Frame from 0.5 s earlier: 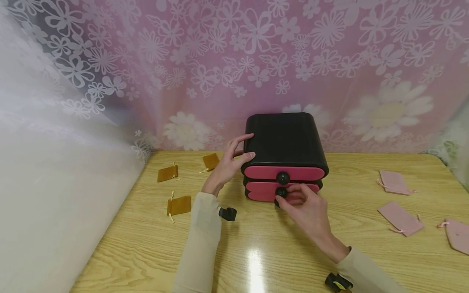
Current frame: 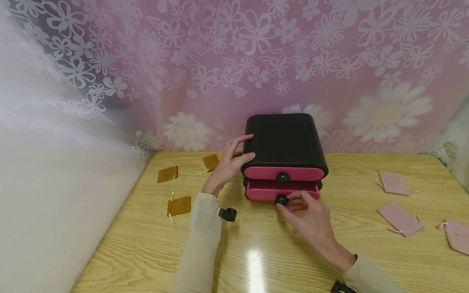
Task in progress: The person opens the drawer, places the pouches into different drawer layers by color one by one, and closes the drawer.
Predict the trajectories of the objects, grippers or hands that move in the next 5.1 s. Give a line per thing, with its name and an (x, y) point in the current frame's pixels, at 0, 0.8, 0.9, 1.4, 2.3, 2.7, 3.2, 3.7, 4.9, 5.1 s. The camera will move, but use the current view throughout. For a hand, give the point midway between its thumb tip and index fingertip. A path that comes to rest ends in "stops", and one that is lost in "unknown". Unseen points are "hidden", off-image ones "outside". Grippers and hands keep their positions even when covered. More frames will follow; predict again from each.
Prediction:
pink drawer with black knob: (282, 190) (283, 196) (283, 196) (283, 200) stops
right hand: (287, 204) (288, 217) (288, 219) (289, 226) (290, 228) (288, 226) (287, 226) (286, 228) (324, 209) (335, 206)

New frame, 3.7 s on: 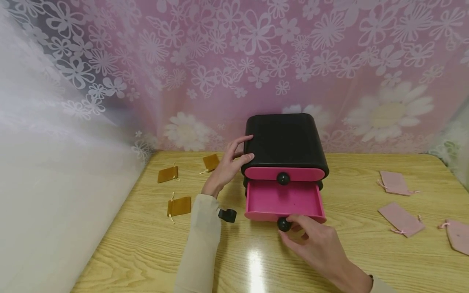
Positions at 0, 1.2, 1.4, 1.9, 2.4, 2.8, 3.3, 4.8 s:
right hand: (286, 228) (325, 210) (336, 207) (356, 199) (381, 196) (389, 199) (402, 208) (408, 222)

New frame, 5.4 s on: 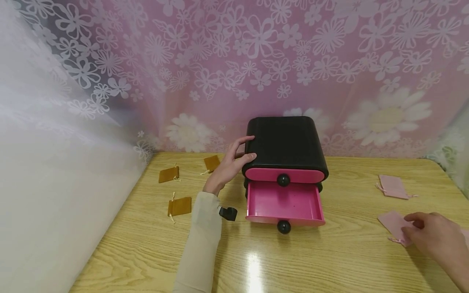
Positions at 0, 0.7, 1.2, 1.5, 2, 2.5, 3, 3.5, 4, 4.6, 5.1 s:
pink drawstring pouch: (399, 227) (397, 227) (387, 220) (379, 216) (369, 210) (355, 204) (337, 198) (317, 193) (304, 199) (298, 200) (293, 205)
right hand: (410, 223) (407, 217) (400, 210) (393, 206) (380, 204) (369, 200) (354, 195) (333, 192) (318, 196) (312, 198) (311, 199)

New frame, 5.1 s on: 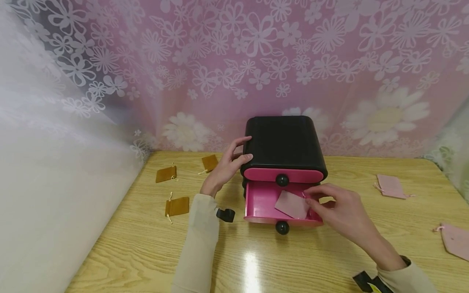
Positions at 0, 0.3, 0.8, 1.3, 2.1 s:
right hand: (310, 199) (316, 199) (337, 204) (351, 204) (389, 203)

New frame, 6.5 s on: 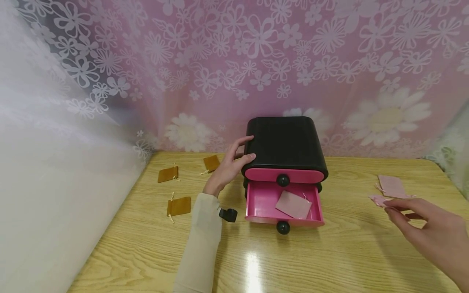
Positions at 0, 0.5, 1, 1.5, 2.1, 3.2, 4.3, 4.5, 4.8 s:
pink drawstring pouch: (382, 202) (361, 200) (337, 198) (313, 198) (293, 198) (291, 201) (296, 202) stops
right hand: (391, 205) (372, 208) (349, 208) (327, 210) (304, 208) (301, 206) (331, 201) (338, 198) (347, 195)

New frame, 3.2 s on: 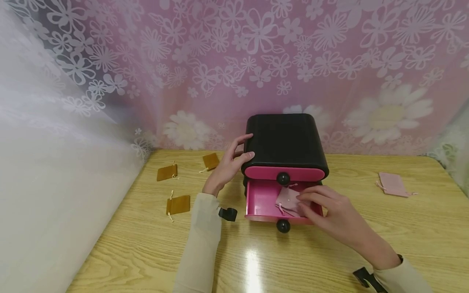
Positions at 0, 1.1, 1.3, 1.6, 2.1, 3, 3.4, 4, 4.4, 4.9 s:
right hand: (301, 205) (331, 199) (339, 196) (348, 193) (362, 188) (374, 181) (381, 180) (390, 180) (393, 181) (392, 189)

